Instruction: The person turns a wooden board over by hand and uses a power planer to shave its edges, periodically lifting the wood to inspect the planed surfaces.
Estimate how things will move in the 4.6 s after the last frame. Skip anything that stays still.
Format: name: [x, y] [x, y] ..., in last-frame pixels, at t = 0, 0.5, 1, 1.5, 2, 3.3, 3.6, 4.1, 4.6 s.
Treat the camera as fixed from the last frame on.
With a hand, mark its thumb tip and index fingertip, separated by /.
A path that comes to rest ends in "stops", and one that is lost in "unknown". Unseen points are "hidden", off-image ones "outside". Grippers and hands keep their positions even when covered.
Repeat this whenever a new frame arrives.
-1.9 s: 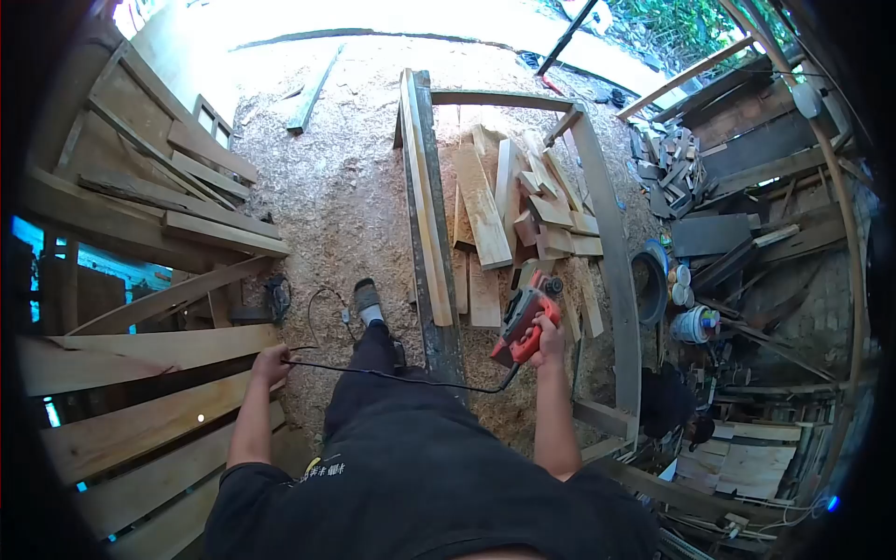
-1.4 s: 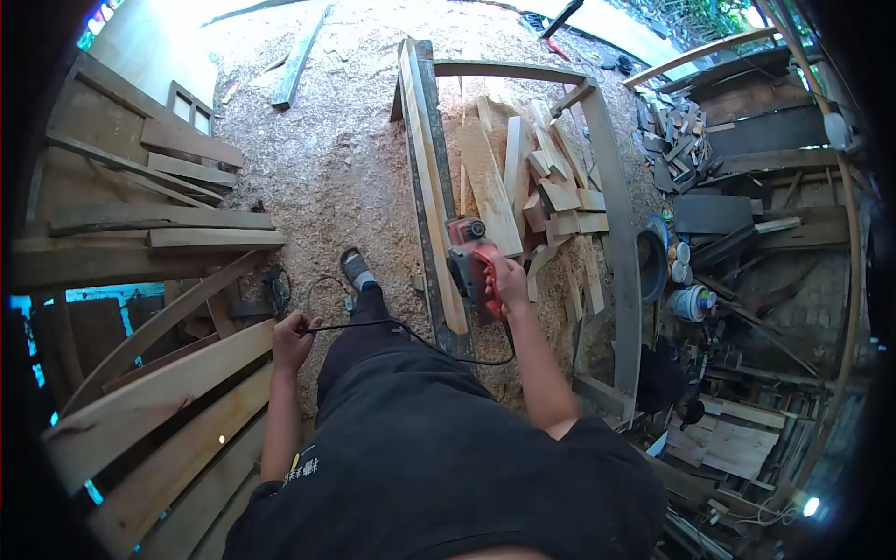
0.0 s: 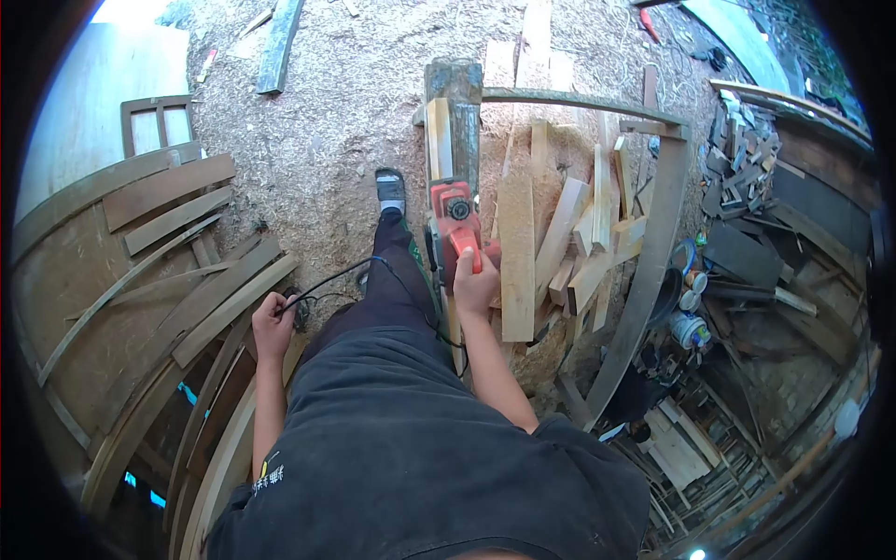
red electric hand planer: [456, 235] [448, 138] [464, 253] [458, 380] [455, 331] [486, 326] [485, 425] [489, 425] [491, 405]
black power cord: [370, 260] [333, 229] [342, 328] [370, 422] [379, 372] [341, 388] [386, 432] [409, 429] [420, 421]
left hand: [293, 299]/[285, 312] [279, 310]/[273, 325] [274, 381]/[276, 386] [325, 428]/[309, 427] [322, 389]/[309, 387] [290, 415]/[284, 408] [325, 444]/[321, 435] [361, 424]/[350, 419] [377, 429]/[369, 424]
right hand: [468, 249]/[465, 257] [469, 124]/[464, 145] [496, 243]/[481, 262] [479, 382]/[468, 389] [471, 341]/[462, 348] [531, 308]/[511, 313] [521, 413]/[509, 418] [513, 415]/[504, 421] [511, 394]/[503, 399]

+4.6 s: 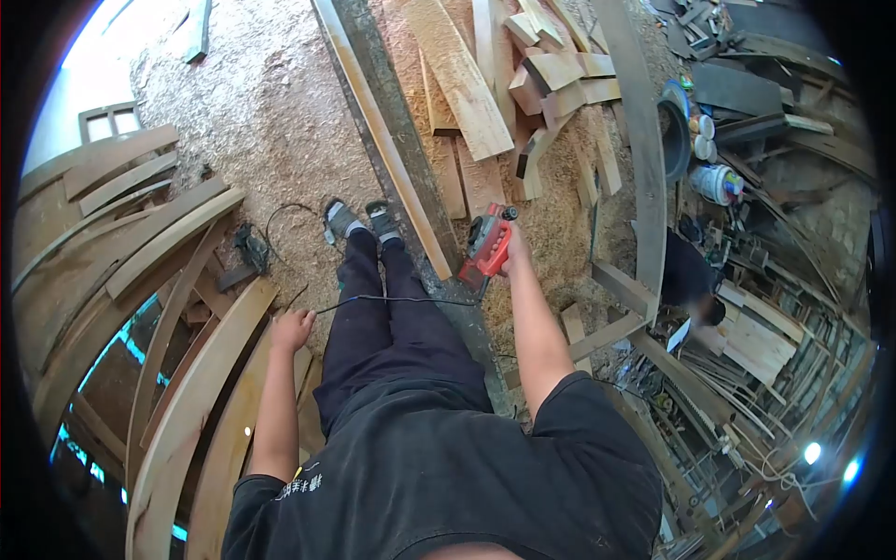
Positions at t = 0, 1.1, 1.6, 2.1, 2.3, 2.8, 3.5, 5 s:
long pale wooden board: [379, 133] [379, 133] [379, 133] [376, 116] [374, 112] [341, 12] outside outside
black power cord: [385, 298] [458, 314] [461, 317] [461, 317] [461, 317] [461, 317] hidden hidden
left hand: [315, 314]/[310, 315] [428, 296]/[422, 277] [438, 285]/[426, 263] [443, 293]/[434, 270] [450, 313]/[442, 291] [449, 444]/[415, 380] outside/[277, 426] outside/[409, 469]
right hand: [509, 218]/[501, 231] [501, 263]/[507, 255] [475, 279]/[480, 258] [461, 289]/[452, 272] [469, 308]/[463, 290] [516, 437]/[500, 386] outside/[450, 478] unknown

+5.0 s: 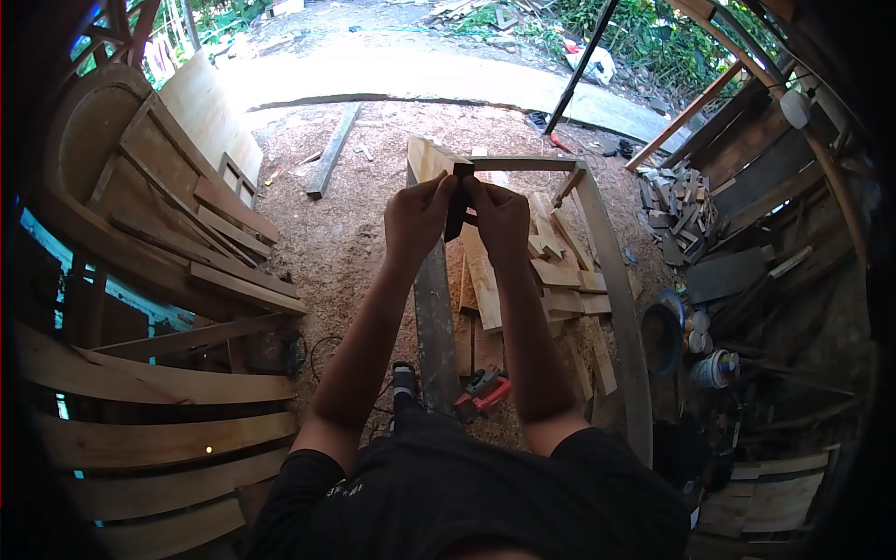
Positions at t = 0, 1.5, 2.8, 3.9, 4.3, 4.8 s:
long pale wooden board: [437, 168] [466, 256] [525, 182] [490, 106] [484, 111] [444, 167]
left hand: [450, 181]/[444, 179] [455, 295]/[457, 273] [498, 262]/[489, 233] [441, 213]/[447, 191] [441, 202]/[446, 194] [439, 186]/[434, 169]

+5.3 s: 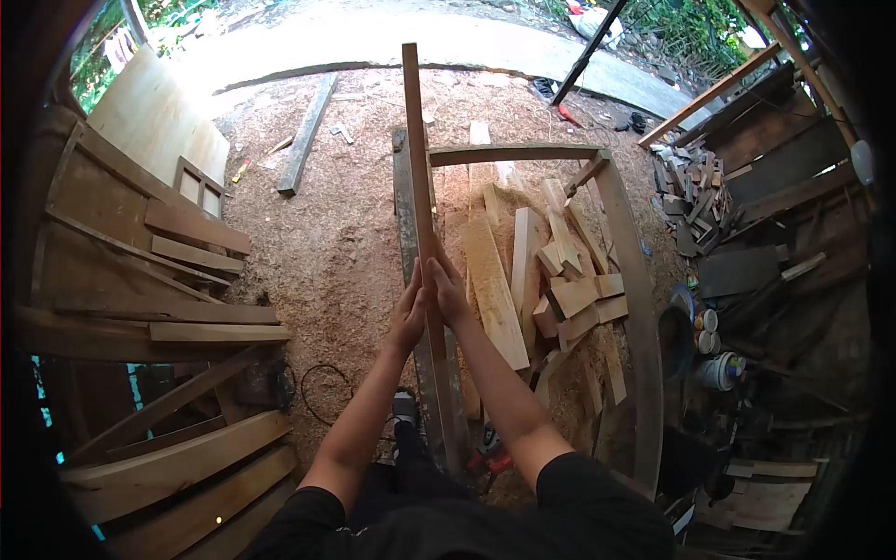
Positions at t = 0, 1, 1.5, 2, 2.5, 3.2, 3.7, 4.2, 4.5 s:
red electric hand planer: [490, 451] [490, 451] [490, 451] [490, 451] [497, 448] [547, 548] [490, 536] [465, 498] [459, 483]
long pale wooden board: [426, 245] [421, 288] [418, 282] [427, 321] stops
black power cord: hidden hidden hidden hidden [457, 486] [484, 538] [428, 558] [410, 546] [400, 533]
left hand: [424, 290]/[417, 262] [421, 317]/[413, 296] [416, 287]/[410, 270] [416, 399]/[410, 389] [433, 478]/[435, 471] [460, 548]/[453, 538] [354, 550]/[345, 550] [345, 549]/[340, 556] [338, 540]/[334, 548]
right hand: [431, 261]/[434, 238] [428, 310]/[428, 297] [423, 285]/[424, 272] [522, 408]/[545, 406] [514, 438]/[512, 441] [572, 539]/[568, 529] [501, 527]/[497, 534] [474, 501]/[469, 511] [469, 492]/[466, 500]

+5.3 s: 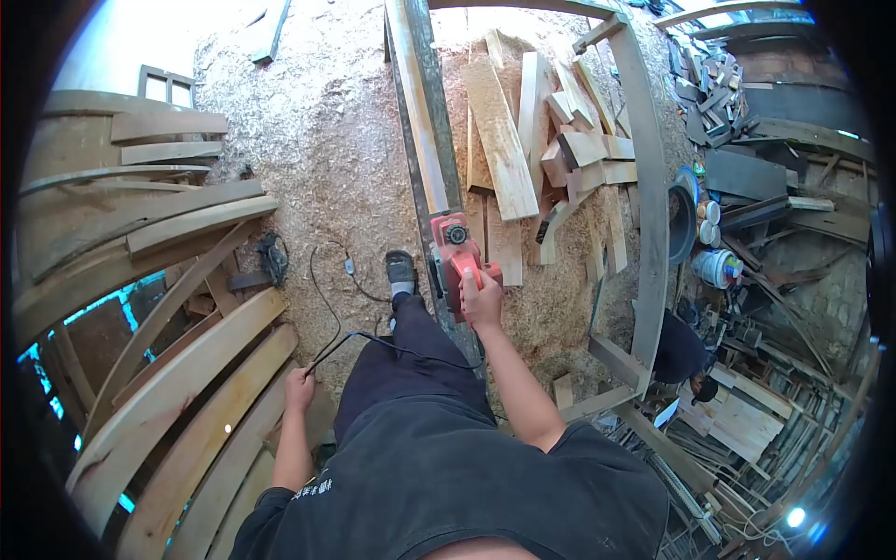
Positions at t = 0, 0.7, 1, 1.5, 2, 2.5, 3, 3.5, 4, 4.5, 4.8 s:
red electric hand planer: [456, 263] [434, 137] [421, 77] outside outside outside outside [402, 15] [448, 164] [475, 317] [465, 316]
black power cord: [385, 343] [343, 237] [328, 154] [314, 89] [307, 58] [314, 35] [316, 58] [326, 89] [344, 205] [381, 330] [384, 333]
left hand: [313, 367]/[312, 377] [260, 245]/[256, 262] [258, 152]/[249, 166] [248, 97]/[240, 110] [236, 91]/[230, 102] [225, 98]/[221, 110] [233, 94]/[229, 106] [261, 89]/[251, 101] [265, 192]/[247, 206] [296, 323]/[279, 338] [295, 333]/[280, 348]
right hand: [467, 271]/[460, 281] [443, 154]/[440, 169] [431, 98]/[426, 115] [409, 17]/[403, 31] outside outside outside [440, 37]/[432, 55] [486, 163]/[475, 184] [497, 280]/[487, 299] [489, 282]/[480, 304]

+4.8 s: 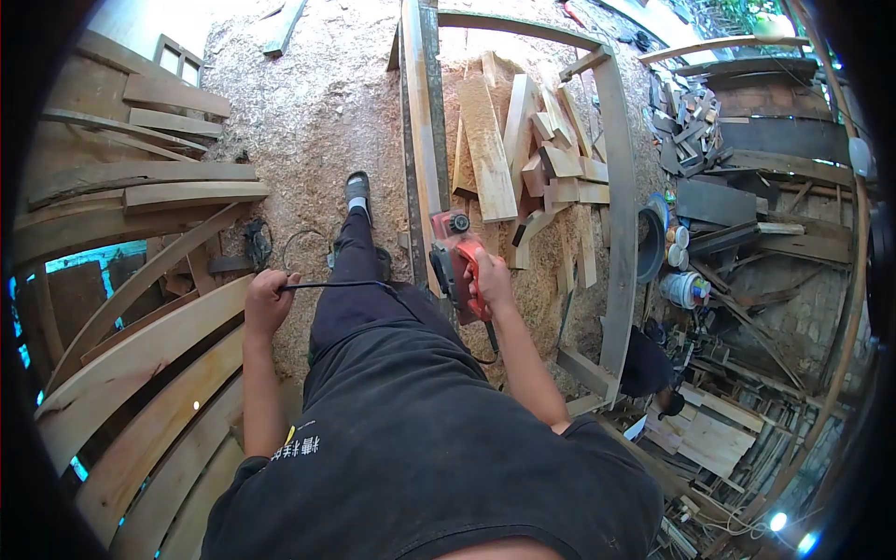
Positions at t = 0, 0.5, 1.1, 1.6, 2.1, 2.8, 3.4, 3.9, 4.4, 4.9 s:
red electric hand planer: [459, 266] [441, 210] [426, 112] [420, 50] outside outside [451, 40] [506, 176] [504, 280] [490, 283]
black power cord: [381, 284] [360, 234] [350, 110] [347, 49] outside outside [321, 45] [380, 156] [405, 295] [395, 320]
left hand: [297, 276]/[279, 290] [282, 236]/[263, 250] [280, 117]/[263, 130] [278, 57]/[259, 67] outside outside [251, 46]/[236, 60] [291, 124]/[288, 140] [319, 259]/[304, 277] [304, 333]/[290, 351]
right hand: [479, 248]/[468, 269] [458, 204]/[448, 222] [443, 113]/[432, 129] [437, 45]/[428, 58] outside outside [484, 16]/[469, 30] [540, 153]/[524, 166] [527, 256]/[516, 266] [517, 267]/[509, 274]

